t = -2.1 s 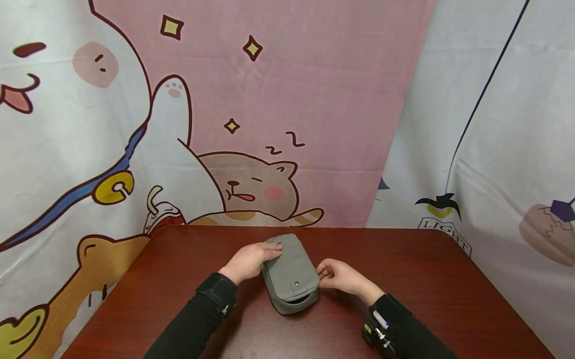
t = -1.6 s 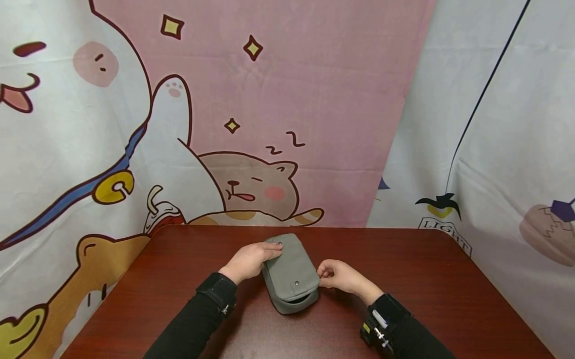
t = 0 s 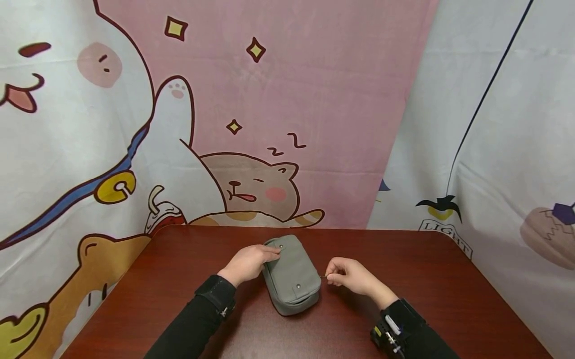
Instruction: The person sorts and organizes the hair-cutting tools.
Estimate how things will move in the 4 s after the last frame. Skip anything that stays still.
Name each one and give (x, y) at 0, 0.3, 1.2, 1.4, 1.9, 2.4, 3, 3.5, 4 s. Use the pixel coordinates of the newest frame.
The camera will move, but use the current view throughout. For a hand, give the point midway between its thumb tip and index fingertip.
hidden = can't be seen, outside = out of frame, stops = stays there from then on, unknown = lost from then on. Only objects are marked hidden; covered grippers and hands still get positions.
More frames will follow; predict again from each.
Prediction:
left hand: (275, 262) (272, 263) (274, 281) (275, 288) (281, 305) (292, 285) (291, 277) stops
right hand: (332, 279) (332, 279) (339, 264) (338, 260) (333, 254) (332, 255) stops

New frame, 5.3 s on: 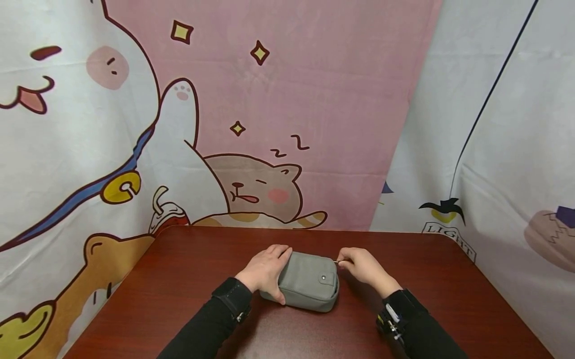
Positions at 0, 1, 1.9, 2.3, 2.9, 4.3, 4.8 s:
right hand: (343, 267) (348, 271) (349, 276) (350, 277) (349, 280) (346, 295) (347, 296)

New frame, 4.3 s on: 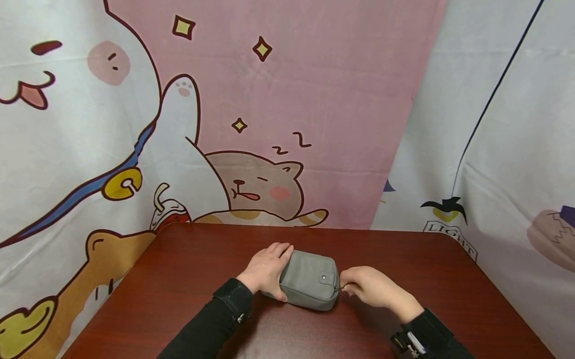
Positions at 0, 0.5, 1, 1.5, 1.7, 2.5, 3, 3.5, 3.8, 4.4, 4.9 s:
right hand: (347, 293) (348, 294) (347, 296) (348, 297) (347, 297) (346, 296) (346, 289) (350, 274) (350, 268) (348, 259) (348, 260)

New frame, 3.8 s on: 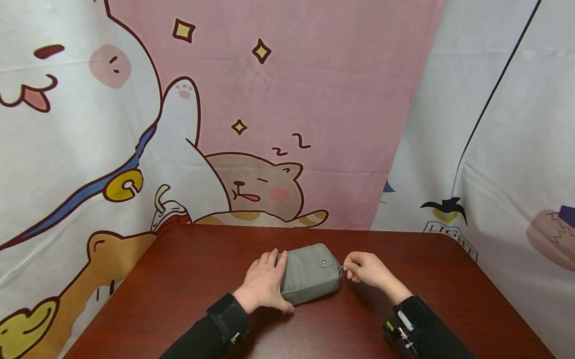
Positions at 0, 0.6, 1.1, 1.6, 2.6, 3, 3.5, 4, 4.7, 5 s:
right hand: (349, 268) (347, 259) (348, 261) (350, 265) (352, 267) (352, 268) (353, 273) (352, 274) (343, 284) (336, 289)

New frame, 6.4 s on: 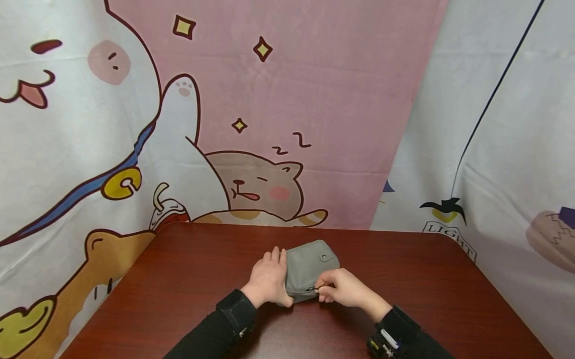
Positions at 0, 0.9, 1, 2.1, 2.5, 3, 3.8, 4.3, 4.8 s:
right hand: (321, 294) (316, 296) (316, 296) (310, 299) (310, 298) (312, 297) (309, 273) stops

